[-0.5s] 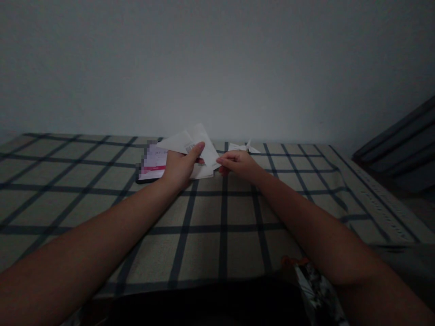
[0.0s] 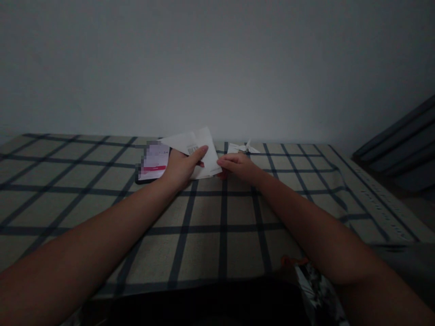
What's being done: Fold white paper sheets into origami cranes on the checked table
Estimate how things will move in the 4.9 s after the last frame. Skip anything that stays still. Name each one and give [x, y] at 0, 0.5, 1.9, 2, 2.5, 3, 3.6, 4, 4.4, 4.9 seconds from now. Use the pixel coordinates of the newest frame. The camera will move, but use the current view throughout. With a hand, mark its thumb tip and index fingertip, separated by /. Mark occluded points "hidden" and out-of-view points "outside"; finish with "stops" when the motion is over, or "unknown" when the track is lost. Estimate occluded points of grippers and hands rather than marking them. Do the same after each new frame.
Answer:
white printed paper sheet: [197, 147] [206, 153] [209, 161] [209, 161] [209, 161] [206, 160] [207, 167] [210, 173] stops
left hand: [208, 148]/[203, 150] [216, 156]/[211, 155] [219, 163]/[218, 156] [218, 163]/[217, 154] [218, 163]/[217, 155] [217, 163]/[215, 153] [215, 171]/[214, 164] [217, 178]/[216, 172] [217, 181]/[216, 176] [215, 182]/[214, 179]
right hand: [216, 163]/[218, 171] [220, 159]/[223, 168] [222, 153]/[227, 161] [224, 152]/[227, 162] [224, 149]/[227, 161] [220, 168]/[221, 167] [223, 173]/[224, 172] [225, 180]/[223, 181] [226, 183]/[225, 185] [226, 183]/[227, 185]

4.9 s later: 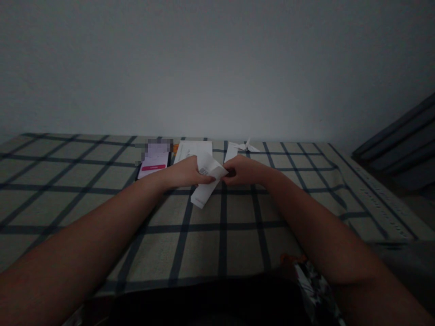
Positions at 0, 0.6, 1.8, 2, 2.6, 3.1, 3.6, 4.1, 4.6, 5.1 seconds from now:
white printed paper sheet: [209, 173] [206, 175] [206, 176] [207, 176] [208, 173] [207, 173] [204, 154] [203, 152] stops
left hand: [214, 181]/[214, 177] [211, 183]/[213, 176] [211, 182]/[213, 176] [211, 182]/[213, 176] [214, 179]/[210, 179] [212, 179]/[210, 179] [215, 156]/[213, 156] [217, 159]/[215, 156] [216, 155]/[211, 153] [216, 154]/[210, 155]
right hand: [226, 182]/[227, 183] [229, 179]/[231, 181] [227, 179]/[227, 181] [229, 178]/[227, 183] [222, 179]/[222, 178] [228, 175]/[228, 179] [220, 162]/[221, 168] [220, 157]/[222, 162] [219, 155]/[220, 158] [218, 155]/[220, 157]

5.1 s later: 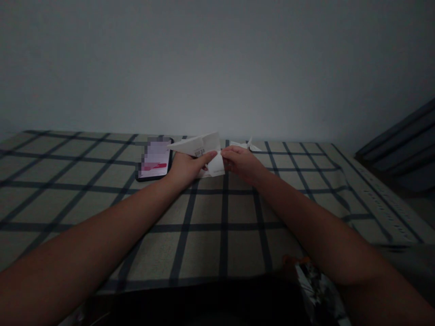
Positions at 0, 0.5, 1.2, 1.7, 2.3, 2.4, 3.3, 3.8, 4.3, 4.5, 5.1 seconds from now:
white printed paper sheet: [204, 149] [202, 147] [202, 146] [202, 146] [200, 144] [199, 143] [195, 146] [193, 143] [196, 144] [198, 146] [205, 149]
left hand: [217, 153]/[211, 155] [216, 153]/[209, 152] [218, 155]/[214, 155] [218, 155]/[211, 161] [217, 152]/[210, 159] [217, 152]/[210, 158] [213, 150]/[207, 160] [210, 148]/[203, 160] [209, 145]/[207, 148] [210, 148]/[206, 143] [218, 157]/[217, 161]
right hand: [220, 154]/[222, 156] [219, 157]/[218, 154] [219, 155]/[221, 159] [217, 153]/[220, 157] [220, 154]/[219, 153] [220, 155]/[220, 154] [217, 155]/[220, 162] [219, 158]/[216, 160] [215, 162]/[218, 169] [215, 160]/[217, 169] [218, 153]/[223, 157]

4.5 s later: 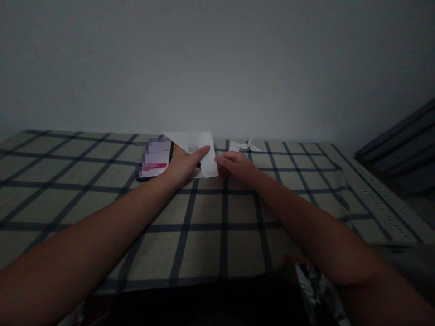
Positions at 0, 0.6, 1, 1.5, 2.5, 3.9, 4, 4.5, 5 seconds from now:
white printed paper sheet: [198, 146] [206, 149] [209, 154] [214, 153] [216, 150] [209, 144] [207, 144] [213, 152] [217, 158]
left hand: [210, 148]/[206, 143] [218, 157]/[217, 161] [220, 162]/[218, 166] [214, 149]/[209, 162] [211, 150]/[210, 148] [198, 145]/[197, 131] [196, 145]/[196, 131] [201, 149]/[207, 138] [209, 152]/[211, 130]
right hand: [215, 160]/[217, 169] [219, 153]/[223, 157] [222, 148]/[227, 157] [228, 140]/[233, 146] [232, 137]/[236, 146] [233, 159]/[231, 160] [231, 161]/[230, 162] [225, 133]/[223, 136] [212, 143]/[217, 146]

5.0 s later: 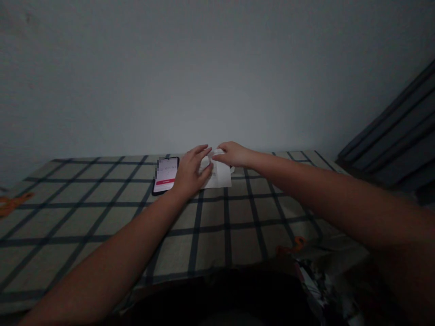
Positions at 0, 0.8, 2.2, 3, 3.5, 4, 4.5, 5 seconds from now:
white printed paper sheet: [217, 171] [215, 181] [212, 183] [211, 185] [211, 189] [213, 191] [211, 194] [217, 195]
left hand: [211, 167]/[212, 150] [214, 165]/[214, 164] [209, 166]/[211, 165] [211, 168]/[213, 168] [215, 169]/[217, 171] [215, 173]/[216, 173] [216, 174]/[217, 174] [217, 181]/[217, 172]
right hand: [213, 160]/[217, 161] [219, 172]/[221, 170] [230, 130]/[225, 142] [216, 168]/[218, 171] [218, 170]/[224, 174] [217, 174]/[222, 176] [219, 173]/[220, 173] [219, 172]/[219, 173]

